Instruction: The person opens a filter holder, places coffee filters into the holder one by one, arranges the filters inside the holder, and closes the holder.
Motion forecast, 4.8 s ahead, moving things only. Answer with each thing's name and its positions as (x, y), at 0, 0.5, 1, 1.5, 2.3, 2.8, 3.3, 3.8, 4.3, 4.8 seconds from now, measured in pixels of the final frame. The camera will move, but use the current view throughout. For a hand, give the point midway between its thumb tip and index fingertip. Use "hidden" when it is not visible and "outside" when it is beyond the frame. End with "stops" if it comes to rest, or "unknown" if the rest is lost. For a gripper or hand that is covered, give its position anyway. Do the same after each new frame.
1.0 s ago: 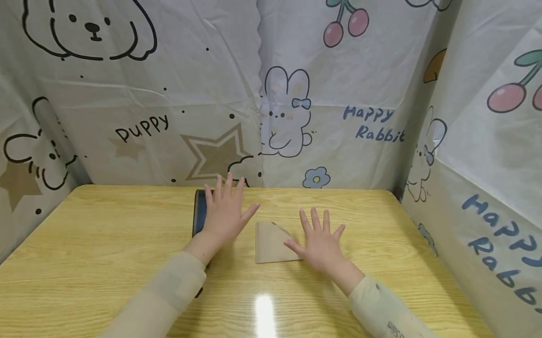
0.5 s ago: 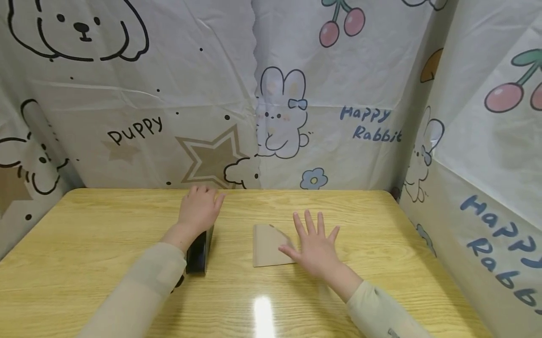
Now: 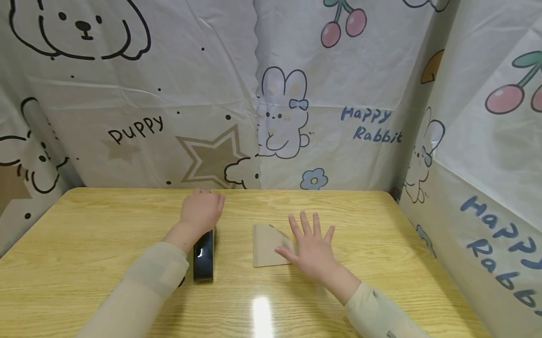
black filter holder with clear hinged lid: (204, 249) (220, 262) (237, 268) (238, 267) (238, 261) (237, 268) (239, 266) (238, 262) (230, 255) (224, 250)
left hand: (216, 204) (224, 216) (232, 223) (241, 233) (227, 246) (228, 245) (227, 248) (221, 248) (211, 244) (207, 240)
right hand: (277, 229) (270, 232) (248, 241) (240, 259) (239, 262) (227, 242) (237, 241) (247, 240) (252, 233) (258, 230)

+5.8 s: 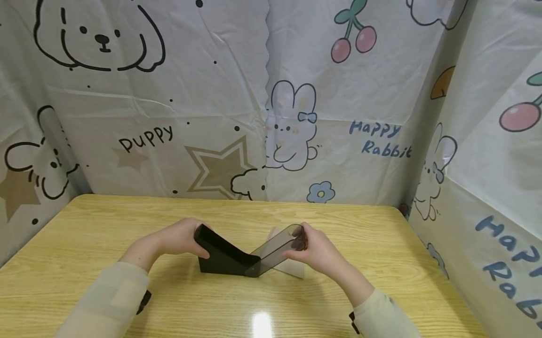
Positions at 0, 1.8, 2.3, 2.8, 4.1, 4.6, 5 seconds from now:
brown paper coffee filter: (285, 261) (284, 256) (293, 243) (303, 212) (262, 206) (250, 216) (246, 221)
right hand: (280, 243) (297, 249) (303, 235) (309, 207) (274, 203) (261, 213) (258, 216)

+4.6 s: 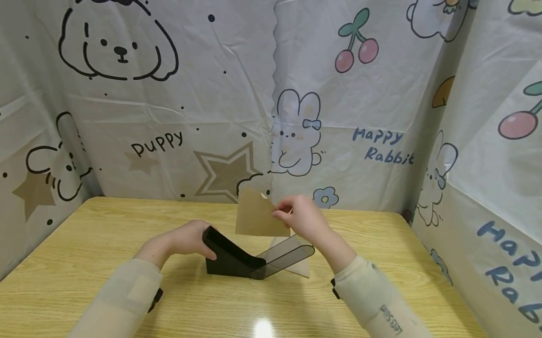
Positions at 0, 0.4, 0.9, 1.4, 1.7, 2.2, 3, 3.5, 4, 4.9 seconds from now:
brown paper coffee filter: (260, 214) (256, 219) (250, 224) (246, 230) (243, 231) (241, 236) (237, 242) (234, 244) (232, 246) (232, 249)
right hand: (267, 215) (264, 218) (259, 221) (254, 226) (252, 229) (250, 232) (245, 239) (243, 242) (242, 245) (242, 241)

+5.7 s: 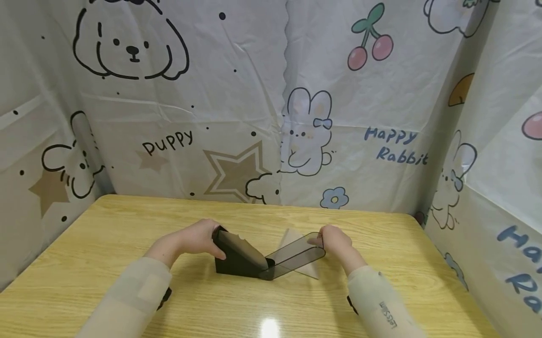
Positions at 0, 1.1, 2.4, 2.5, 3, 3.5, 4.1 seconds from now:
brown paper coffee filter: (297, 254) (307, 249) (318, 215) (316, 214) (311, 212) (305, 209) (282, 211)
right hand: (307, 239) (313, 241) (322, 209) (322, 209) (317, 205) (311, 203) (289, 208)

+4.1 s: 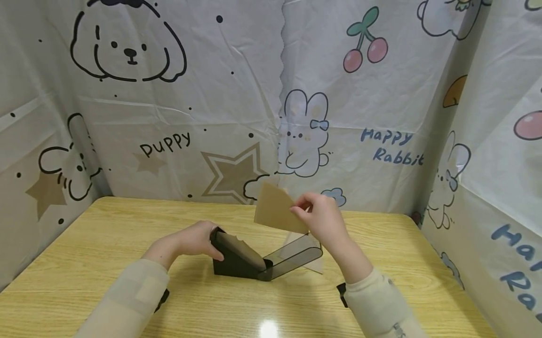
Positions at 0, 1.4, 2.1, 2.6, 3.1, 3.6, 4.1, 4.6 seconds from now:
brown paper coffee filter: (278, 209) (251, 225) (247, 228) (242, 237) (240, 241) (239, 244) stops
right hand: (286, 209) (260, 222) (255, 225) (250, 230) (247, 237) (247, 243) (244, 249) (244, 252)

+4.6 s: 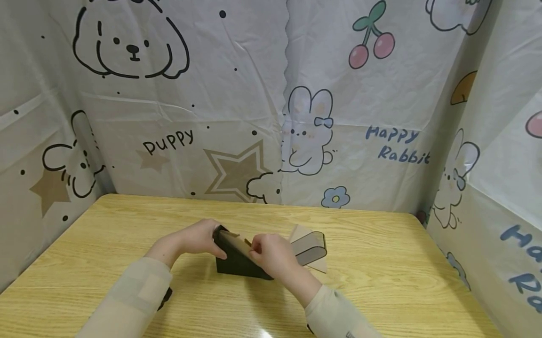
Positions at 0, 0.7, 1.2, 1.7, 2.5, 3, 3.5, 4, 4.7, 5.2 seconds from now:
brown paper coffee filter: (307, 248) (307, 248) (307, 248) (309, 247) (312, 245) (322, 227) (317, 205) (304, 198) (291, 203) (278, 209)
right hand: (247, 250) (262, 229) (313, 204) unknown

